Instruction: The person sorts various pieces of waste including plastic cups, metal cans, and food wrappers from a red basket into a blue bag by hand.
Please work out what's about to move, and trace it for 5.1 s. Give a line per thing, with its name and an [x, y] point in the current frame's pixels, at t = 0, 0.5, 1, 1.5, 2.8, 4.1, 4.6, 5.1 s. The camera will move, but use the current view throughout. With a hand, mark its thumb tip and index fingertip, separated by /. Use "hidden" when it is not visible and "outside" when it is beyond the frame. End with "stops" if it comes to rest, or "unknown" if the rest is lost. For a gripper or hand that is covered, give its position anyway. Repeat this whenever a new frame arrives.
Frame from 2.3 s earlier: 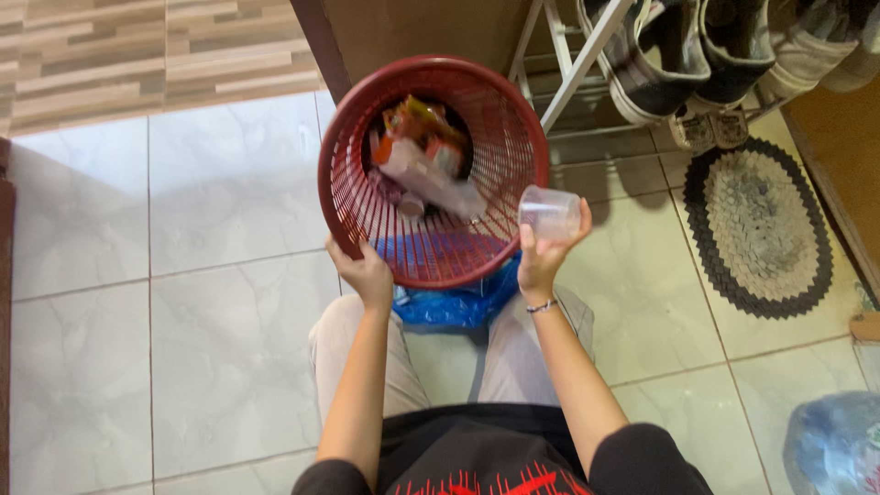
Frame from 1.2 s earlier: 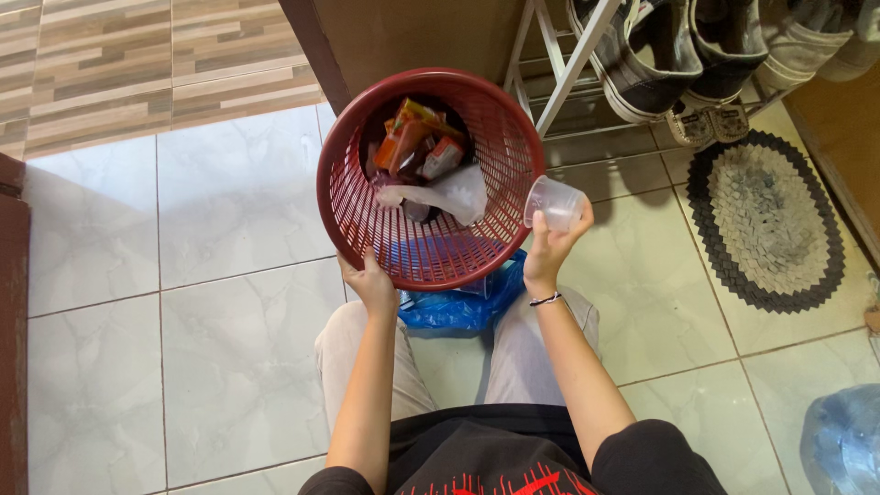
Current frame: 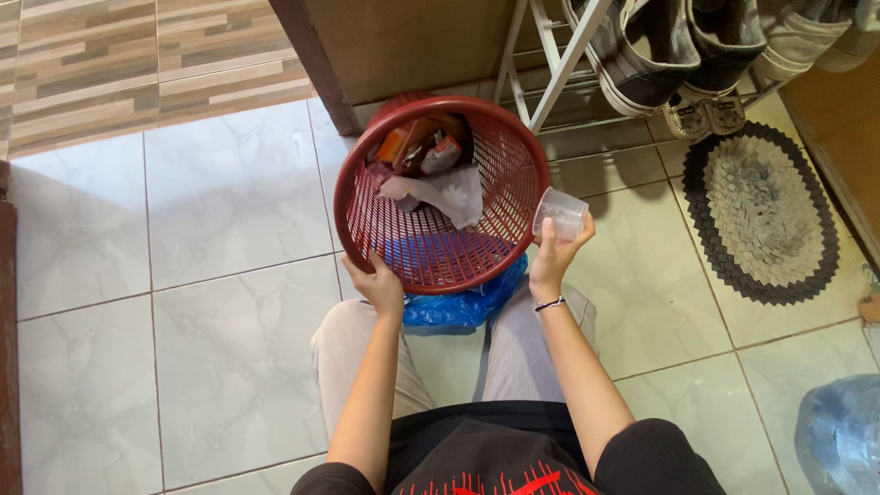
red plastic basket: [441, 193] [440, 190] [464, 198] [457, 193] [453, 175] [425, 127] stops
clear plastic cup: [560, 216] [560, 209] [401, 186] [451, 208] [512, 196] [433, 152] [418, 188] [421, 185]
orange and yellow food wrapper: [404, 140] [404, 140] [404, 140] [432, 152] [419, 127] stops
left hand: [371, 249]/[363, 245] [373, 250]/[360, 243] [391, 254]/[380, 247] [386, 253]/[376, 246] [389, 241]/[374, 232] [451, 180]/[405, 132] [444, 208]/[395, 178] [445, 205]/[399, 176]
right hand: [549, 220]/[581, 209] [547, 212]/[586, 201] [391, 208]/[406, 146] [455, 235]/[462, 186] [484, 221]/[513, 180] [445, 167]/[449, 119] [471, 159]/[473, 166] [473, 156]/[487, 173]

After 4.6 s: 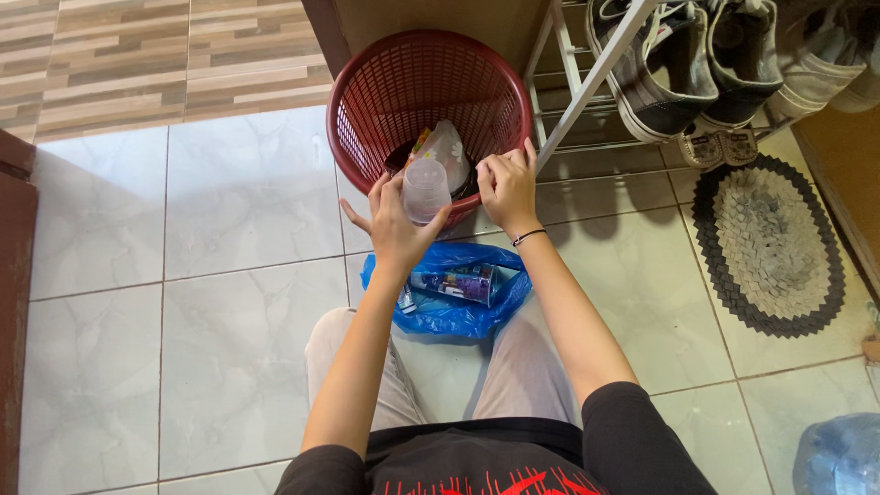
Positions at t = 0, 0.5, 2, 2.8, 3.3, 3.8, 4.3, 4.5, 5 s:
clear plastic cup: [425, 190] [428, 187] [450, 180] [429, 282] [423, 282] [420, 287] [435, 284] stops
blue plastic bag: [448, 289] [448, 289] [448, 289] [435, 275] [441, 270] stops
left hand: [449, 211]/[403, 178] [450, 208]/[407, 176] [439, 311]/[421, 303] [433, 302]/[436, 302] [426, 308]/[436, 308] [427, 310]/[435, 311] [439, 318]/[451, 322] [435, 312]/[445, 323] [424, 306]/[425, 311]
right hand: [479, 165]/[480, 172] [481, 163]/[493, 180] [452, 175]/[461, 150] [428, 268]/[439, 275] [421, 293]/[425, 255] [433, 297]/[415, 270] [434, 297]/[421, 272] stops

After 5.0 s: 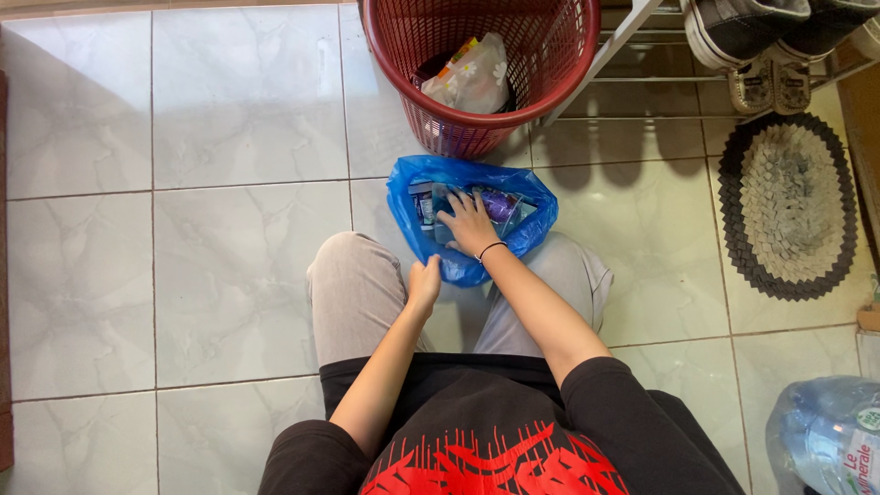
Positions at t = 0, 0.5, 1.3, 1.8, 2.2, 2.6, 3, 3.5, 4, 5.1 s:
red plastic basket: [477, 52] [477, 52] [477, 52] [477, 52] [477, 52] [477, 52] [483, 44] [486, 94] [494, 103] [510, 112]
blue plastic bag: [470, 216] [470, 216] [460, 219] [465, 210] [468, 210] [474, 212] [490, 240] stops
purple printed plastic cup: [496, 206] [496, 206] [515, 210] [496, 202] [511, 206] [504, 222] stops
left hand: [436, 253]/[435, 258] [410, 228]/[417, 234] [506, 233]/[518, 199] [509, 222]/[509, 198] [516, 224]/[506, 194] [401, 120]/[416, 148] [441, 117]/[425, 108] [448, 199]/[437, 180] [455, 209]/[440, 190] [465, 216]/[439, 189]
right hand: [450, 246]/[440, 216] [429, 224]/[416, 200] [533, 205]/[551, 190] [545, 196]/[545, 187] [538, 194]/[543, 182] [542, 190]/[552, 174] [503, 161]/[501, 118] [521, 223]/[508, 206] [500, 211]/[493, 202] [470, 163]/[476, 141]

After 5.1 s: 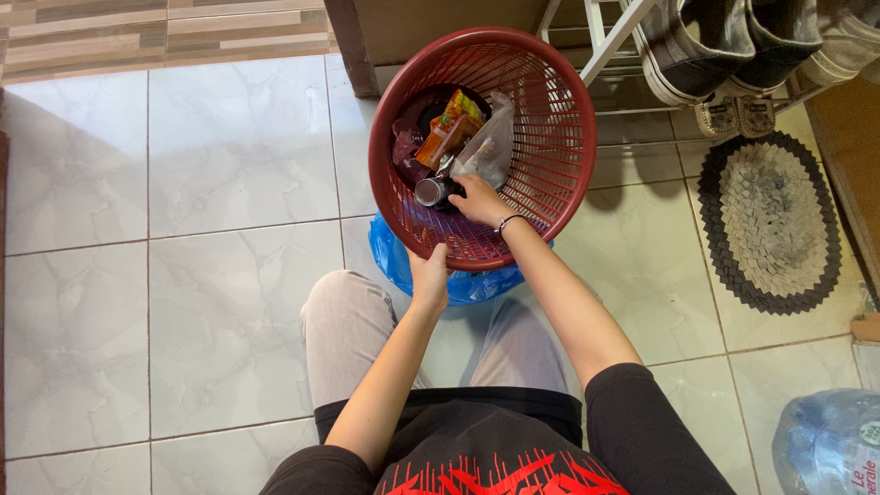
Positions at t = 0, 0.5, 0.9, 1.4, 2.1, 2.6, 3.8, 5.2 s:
red plastic basket: [481, 148] [482, 149] [480, 146] [484, 146] [472, 108] [471, 91] stops
white metal drink can: [437, 190] hidden hidden hidden [499, 133] [494, 117] [471, 112] [468, 97]
left hand: [446, 248]/[420, 223] [448, 246]/[429, 228] [448, 244]/[426, 221] [448, 244]/[426, 224] [444, 195]/[421, 187] [467, 151]/[455, 97] [492, 151]/[462, 100] [474, 134]/[457, 83]
right hand: [449, 196]/[454, 175] [426, 197]/[423, 193] [434, 198]/[428, 190] [447, 207]/[449, 175] [505, 154]/[518, 116] [497, 130]/[507, 89] [508, 87]/[512, 87] [487, 112]/[484, 77]

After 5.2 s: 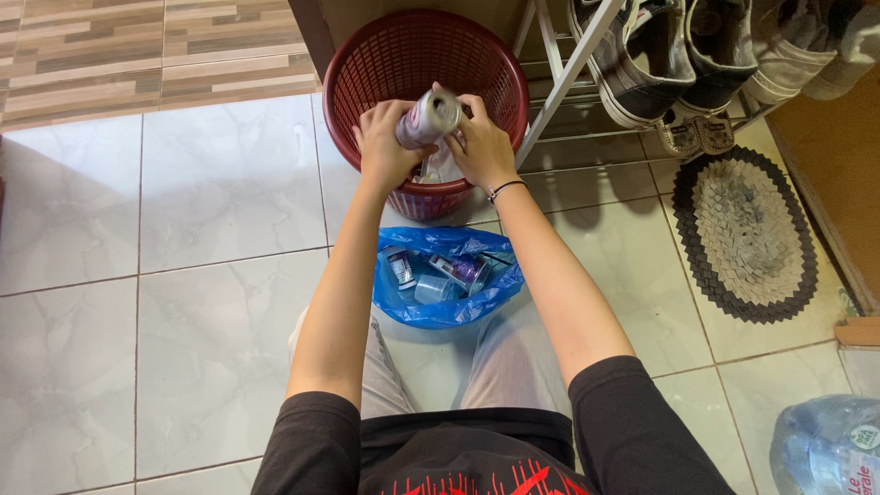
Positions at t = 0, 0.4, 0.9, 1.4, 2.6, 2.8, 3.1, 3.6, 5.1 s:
left hand: [435, 151]/[416, 106] [426, 150]/[414, 108] [403, 146]/[399, 118] [400, 141]/[402, 121] [407, 146]/[416, 111] [406, 142]/[417, 104] [410, 144]/[423, 107] [411, 151]/[417, 109] [430, 152]/[414, 107]
right hand: [445, 131]/[440, 100] [449, 133]/[436, 91] [447, 128]/[445, 105] [444, 127]/[444, 119] [445, 120]/[448, 112] [444, 119]/[442, 107] [447, 118]/[445, 112] [445, 119]/[440, 110] [431, 135]/[448, 105]

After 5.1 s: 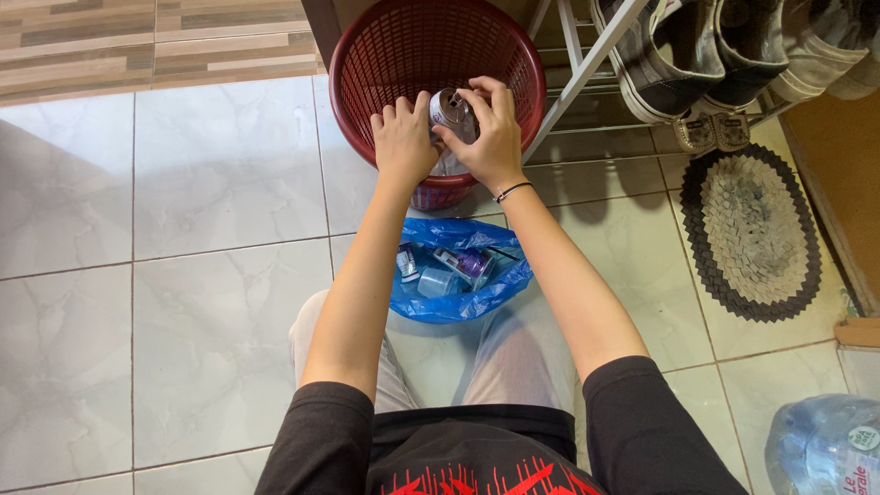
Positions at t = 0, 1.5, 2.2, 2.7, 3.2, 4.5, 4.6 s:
white metal drink can: [450, 111] [446, 117] [443, 112] [441, 111] [445, 115] [453, 90] [451, 94]
left hand: [439, 142]/[423, 95] [435, 147]/[430, 100] [431, 142]/[425, 94] [435, 141]/[424, 92] [432, 142]/[432, 96] [419, 101]/[382, 58] [421, 102]/[387, 54]
right hand: [442, 124]/[461, 94] [466, 98]/[481, 116] [464, 98]/[473, 114] [450, 113]/[465, 92] [460, 103]/[468, 91] [453, 121]/[487, 86] [450, 131]/[474, 85]

